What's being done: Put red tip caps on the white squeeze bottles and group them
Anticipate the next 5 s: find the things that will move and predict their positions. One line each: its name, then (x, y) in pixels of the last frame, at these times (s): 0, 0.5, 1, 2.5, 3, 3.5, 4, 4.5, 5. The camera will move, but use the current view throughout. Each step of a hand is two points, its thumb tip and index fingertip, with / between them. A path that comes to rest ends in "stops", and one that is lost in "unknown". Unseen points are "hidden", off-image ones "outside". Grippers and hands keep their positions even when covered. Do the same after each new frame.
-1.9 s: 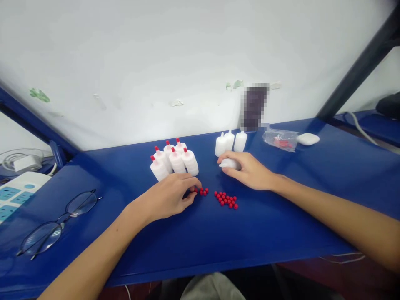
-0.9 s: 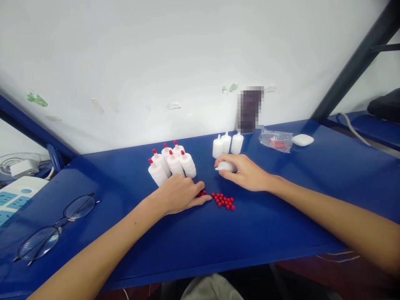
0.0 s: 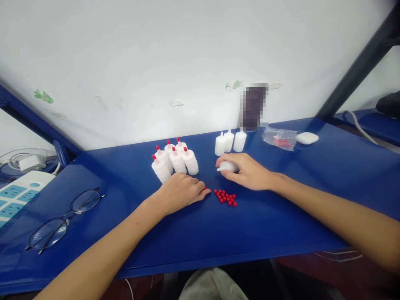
white squeeze bottle piece with nozzle: (227, 167) (218, 176) (220, 181) (206, 177) stops
white nozzle top: hidden hidden hidden hidden hidden hidden hidden (222, 155) (209, 168)
red tip cap: hidden (206, 181) (210, 183) (204, 171) (209, 172) (209, 172) (209, 172) (209, 172) hidden
red tip cap: hidden hidden hidden hidden hidden hidden hidden (223, 146) (213, 162)
left hand: (210, 190)/(195, 192) (209, 184)/(194, 191) (212, 188)/(200, 193) (207, 188)/(193, 194) (216, 199)/(195, 200) (218, 198)/(201, 198) (206, 190)/(188, 192) (206, 190)/(188, 192) (206, 192)/(191, 194)
right hand: (223, 172)/(217, 168) (214, 180)/(212, 181) (209, 188)/(219, 189) (208, 183)/(207, 172) (210, 200)/(216, 194) (208, 201)/(224, 200) (223, 171)/(230, 180) (215, 161)/(212, 150) (208, 176)/(207, 166)

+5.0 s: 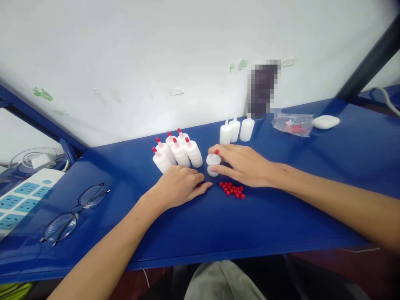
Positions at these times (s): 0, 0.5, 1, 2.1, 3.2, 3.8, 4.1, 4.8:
white nozzle top: hidden hidden (233, 153) (225, 190) (230, 144) (226, 147) (215, 158) (214, 161)
red tip cap: (217, 152) (213, 159) (213, 159) (213, 159) (213, 159) (213, 159) hidden hidden
red tip cap: hidden hidden hidden hidden (233, 134) (230, 136) (215, 151) (212, 154)
left hand: (210, 185)/(195, 187) (211, 189)/(192, 190) (212, 185)/(195, 190) (227, 204)/(206, 198) (219, 191)/(202, 189) (219, 192)/(203, 190) (218, 188)/(211, 186) (212, 174)/(216, 169)
right hand: (212, 168)/(211, 158) (216, 164)/(213, 155) (231, 150)/(221, 152) (213, 202)/(232, 199) (226, 151)/(217, 137) (221, 154)/(219, 147) (213, 168)/(212, 155) (213, 170)/(212, 154)

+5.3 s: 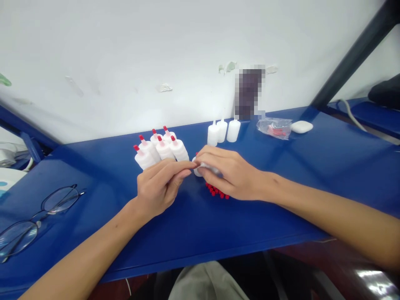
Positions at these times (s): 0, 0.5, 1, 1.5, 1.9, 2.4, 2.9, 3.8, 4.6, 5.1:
white nozzle top: hidden (205, 180) (208, 179) (206, 182) (212, 191) (211, 191) (213, 189) (198, 149) (194, 158) (194, 158)
white nozzle top: hidden hidden hidden hidden hidden hidden hidden hidden (218, 148) (212, 164)
red tip cap: hidden hidden hidden hidden (195, 190) hidden hidden (198, 141) (193, 150) (193, 150)
red tip cap: hidden hidden hidden hidden hidden hidden hidden hidden (196, 231) (188, 181)
left hand: (188, 172)/(194, 166) (197, 184)/(202, 179) (198, 184)/(206, 182) (198, 181)/(205, 181) (207, 196)/(199, 189) (204, 196)/(200, 194) (207, 196)/(207, 186) (195, 180)/(199, 187) (219, 246)/(195, 222) (204, 189)/(197, 179)
right hand: (202, 173)/(200, 176) (196, 189)/(196, 180) (199, 198)/(203, 183) (196, 194)/(203, 192) (200, 183)/(217, 198) (195, 201)/(214, 200) (204, 194)/(219, 196) (194, 162)/(193, 145) (218, 141)/(214, 134) (212, 155)/(214, 168)

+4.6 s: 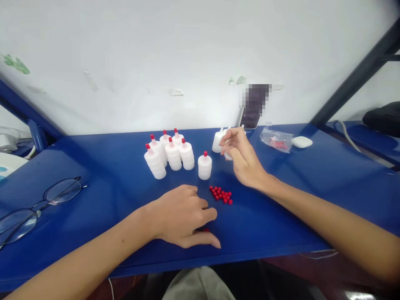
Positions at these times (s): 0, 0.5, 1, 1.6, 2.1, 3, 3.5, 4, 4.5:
white squeeze bottle piece with nozzle: (205, 170) (205, 170) (205, 170) (205, 170) (205, 170) (186, 163) (173, 163) stops
white nozzle top: (228, 154) (225, 168) (220, 191) (230, 158) (208, 150) (185, 156) (170, 155) stops
white squeeze bottle: (239, 138) (239, 138) (239, 138) (239, 138) (239, 138) (239, 138) (236, 139) (240, 144) (229, 165)
red tip cap: (206, 231) (204, 182) (210, 192) (224, 154) (210, 146) (185, 150) (167, 148) stops
left hand: (221, 250)/(199, 224) (213, 192)/(206, 182) (212, 194)/(208, 194) (207, 189)/(206, 184) (209, 191)/(210, 188) (208, 192)/(216, 189) (196, 184)/(199, 179) (208, 196)/(219, 188) (212, 198)/(224, 192)
right hand: (226, 148)/(223, 141) (224, 160)/(223, 172) (203, 202)/(216, 203) (226, 162)/(224, 159) (208, 153)/(206, 148) (234, 135)/(235, 133) (239, 132)/(235, 131) (239, 134)/(236, 136) (224, 153)/(224, 156)

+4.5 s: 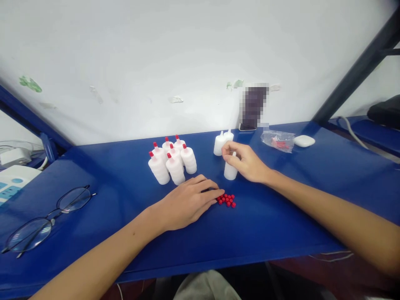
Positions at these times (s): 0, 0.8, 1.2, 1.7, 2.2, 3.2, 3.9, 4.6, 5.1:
red tip cap: hidden hidden hidden hidden hidden hidden hidden (216, 195) (215, 185)
left hand: (215, 201)/(227, 195) (215, 199)/(219, 196) (217, 199)/(220, 196) (219, 201)/(219, 199) (219, 201)/(224, 199) (219, 204)/(221, 200) (219, 202)/(222, 201) (213, 197)/(219, 195) (208, 181)/(213, 179)
right hand: (225, 157)/(226, 159) (222, 158)/(221, 160) (221, 157)/(220, 160) (221, 158)/(220, 161) (221, 158)/(220, 161) (221, 158)/(220, 161) (221, 158)/(220, 162) (214, 173)/(214, 173) (216, 184)/(220, 177)

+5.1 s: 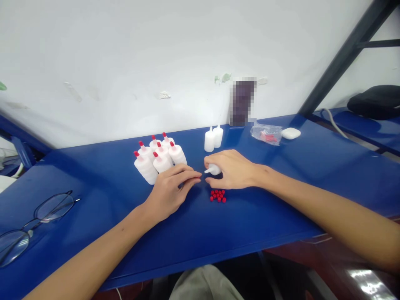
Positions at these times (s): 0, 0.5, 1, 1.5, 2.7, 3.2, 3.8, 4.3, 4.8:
white squeeze bottle: (214, 169) (210, 169) (214, 164) (209, 155) (206, 163) (203, 162) (197, 168) stops
white nozzle top: hidden hidden hidden hidden hidden hidden (216, 170) (211, 184) (208, 166)
red tip cap: (204, 182) (202, 171) (203, 160) (204, 152) (201, 157) (200, 155) (197, 161) stops
red tip cap: hidden hidden hidden hidden hidden (201, 190) (197, 181) (199, 166) (200, 154)
left hand: (198, 178)/(202, 177) (197, 175)/(204, 173) (200, 180)/(204, 174) (205, 192)/(206, 183) (214, 220)/(212, 210) (201, 193)/(202, 190) (194, 182)/(197, 181) (199, 187)/(204, 186) (199, 202)/(189, 203)
right hand: (207, 181)/(211, 173) (198, 177)/(208, 175) (202, 169)/(212, 172) (209, 163)/(202, 153) (200, 170)/(208, 163) (206, 165)/(206, 159) (203, 178)/(212, 173) (198, 188)/(211, 190) (208, 177)/(217, 182)

